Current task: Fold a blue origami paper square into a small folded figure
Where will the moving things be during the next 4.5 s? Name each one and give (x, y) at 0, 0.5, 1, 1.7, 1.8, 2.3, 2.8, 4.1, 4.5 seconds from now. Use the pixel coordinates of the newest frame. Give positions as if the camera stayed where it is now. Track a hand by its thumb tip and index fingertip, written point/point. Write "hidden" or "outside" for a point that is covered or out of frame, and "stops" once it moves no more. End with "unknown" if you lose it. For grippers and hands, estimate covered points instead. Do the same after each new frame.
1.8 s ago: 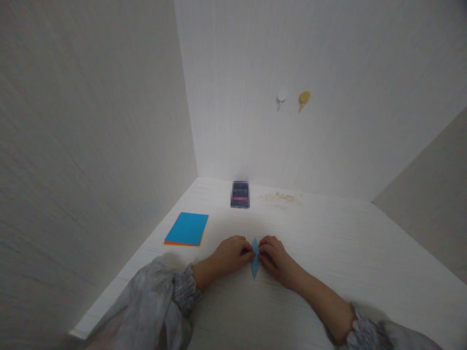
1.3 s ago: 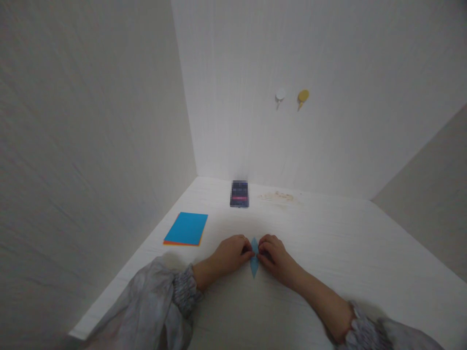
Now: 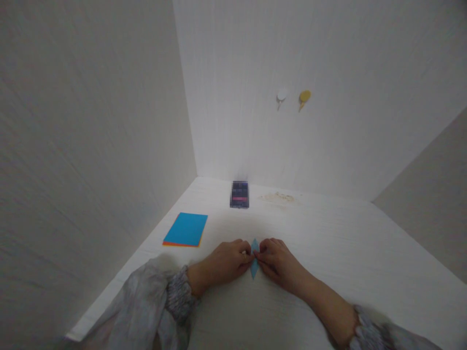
folded blue origami paper: (254, 259) (257, 258) (258, 259) (258, 253) (258, 251) (260, 250) (256, 260) (258, 266) (257, 265)
left hand: (252, 262)/(256, 263) (253, 262)/(254, 263) (249, 262)/(261, 261) (250, 261)/(263, 253) (251, 256)/(263, 251) (261, 246)/(257, 239) (253, 251)/(255, 249) (254, 256)/(256, 258) (251, 256)/(255, 256)
right hand: (260, 262)/(254, 259) (264, 263)/(258, 257) (263, 260)/(260, 264) (263, 258)/(257, 257) (264, 256)/(257, 254) (264, 247)/(261, 245) (262, 253)/(259, 251) (262, 256)/(255, 258) (261, 256)/(256, 257)

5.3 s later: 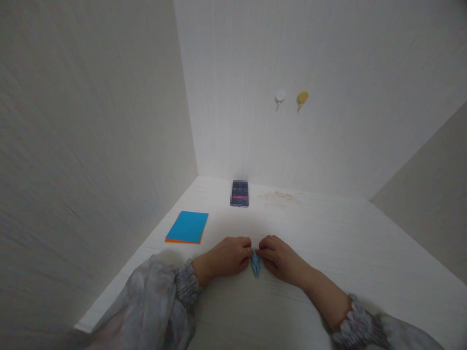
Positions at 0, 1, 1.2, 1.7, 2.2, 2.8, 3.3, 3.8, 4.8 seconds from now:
folded blue origami paper: (255, 262) (256, 261) (256, 262) (256, 262) (258, 261) (258, 264) (261, 252) (261, 256) (260, 250)
left hand: (249, 259)/(251, 260) (252, 257)/(250, 259) (253, 255)/(250, 256) (255, 257)/(258, 255) (258, 257)/(258, 256) (257, 257)/(255, 243) (259, 246)/(254, 243) stops
right hand: (264, 257)/(256, 259) (262, 257)/(259, 259) (263, 257)/(260, 259) (267, 258)/(259, 260) (264, 254)/(259, 257) (260, 253)/(258, 251) (264, 244)/(261, 242) (262, 248)/(260, 248) (263, 249)/(263, 252)

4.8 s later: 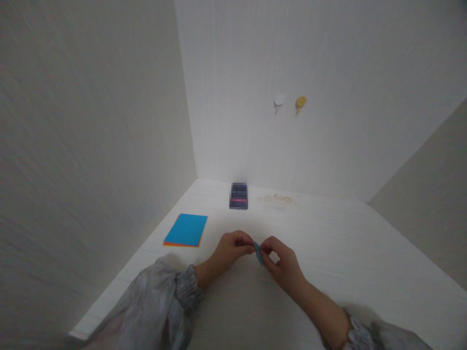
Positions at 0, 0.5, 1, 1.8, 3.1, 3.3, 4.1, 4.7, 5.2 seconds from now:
folded blue origami paper: (258, 253) (258, 249) (257, 249) (259, 251) (258, 260) (256, 265) stops
left hand: (256, 250)/(252, 245) (256, 247)/(253, 248) (256, 249)/(256, 248) (258, 249)/(260, 249) (257, 248)/(254, 250) (254, 251)/(254, 251) (251, 270)/(256, 266) (252, 265)/(256, 263) (252, 259)/(251, 259)
right hand: (262, 252)/(261, 254) (263, 254)/(257, 254) (262, 253)/(258, 253) (261, 250)/(262, 252) (258, 250)/(262, 242) (258, 255)/(259, 250) (261, 277)/(255, 271) (260, 264)/(257, 264) (258, 258)/(260, 263)

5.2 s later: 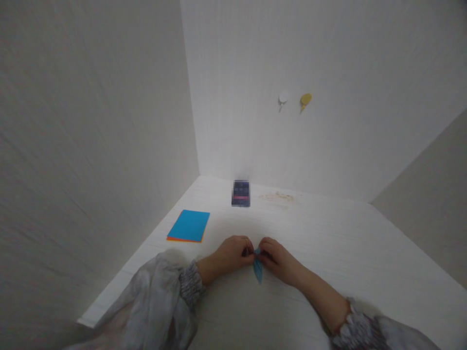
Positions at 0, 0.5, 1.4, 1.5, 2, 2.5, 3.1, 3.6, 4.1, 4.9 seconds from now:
folded blue origami paper: (258, 265) (256, 261) (256, 259) (256, 260) (256, 262) (256, 260) (258, 259) (260, 250) stops
left hand: (254, 256)/(253, 256) (253, 255)/(254, 250) (250, 249)/(251, 237) (249, 246)/(251, 236) (249, 243)/(251, 236) (252, 248)/(255, 245) (252, 247)/(254, 241) (261, 244)/(255, 233) (261, 244)/(255, 231) (261, 245)/(258, 239)
right hand: (259, 256)/(261, 260) (260, 253)/(260, 255) (258, 250)/(258, 252) (258, 251)/(258, 252) (259, 252)/(257, 254) (260, 253)/(257, 254) (261, 251)/(259, 253) (263, 242)/(264, 241) (262, 240)/(262, 240) (262, 244)/(259, 242)

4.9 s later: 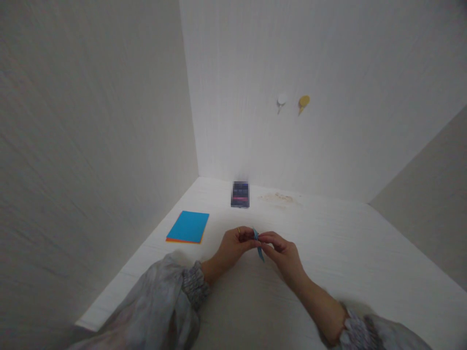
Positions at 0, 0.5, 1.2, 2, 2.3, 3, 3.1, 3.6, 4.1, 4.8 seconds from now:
left hand: (261, 244)/(258, 239) (260, 242)/(257, 239) (259, 244)/(259, 240) (257, 241)/(257, 239) (262, 243)/(260, 242) (258, 239)/(262, 240) (258, 238)/(261, 237) (258, 239)/(260, 238) (259, 239)/(258, 239) (255, 232)/(255, 237)

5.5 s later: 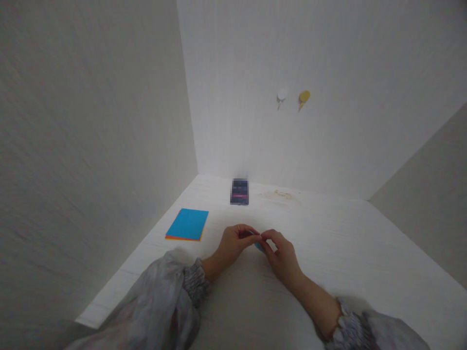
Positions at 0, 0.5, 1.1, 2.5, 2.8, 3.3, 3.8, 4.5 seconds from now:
left hand: (261, 237)/(259, 235) (256, 234)/(258, 237) (261, 241)/(259, 234) (260, 237)/(253, 226) (261, 238)/(246, 225) (260, 237)/(250, 228) (258, 231)/(257, 233) (259, 235)/(259, 233)

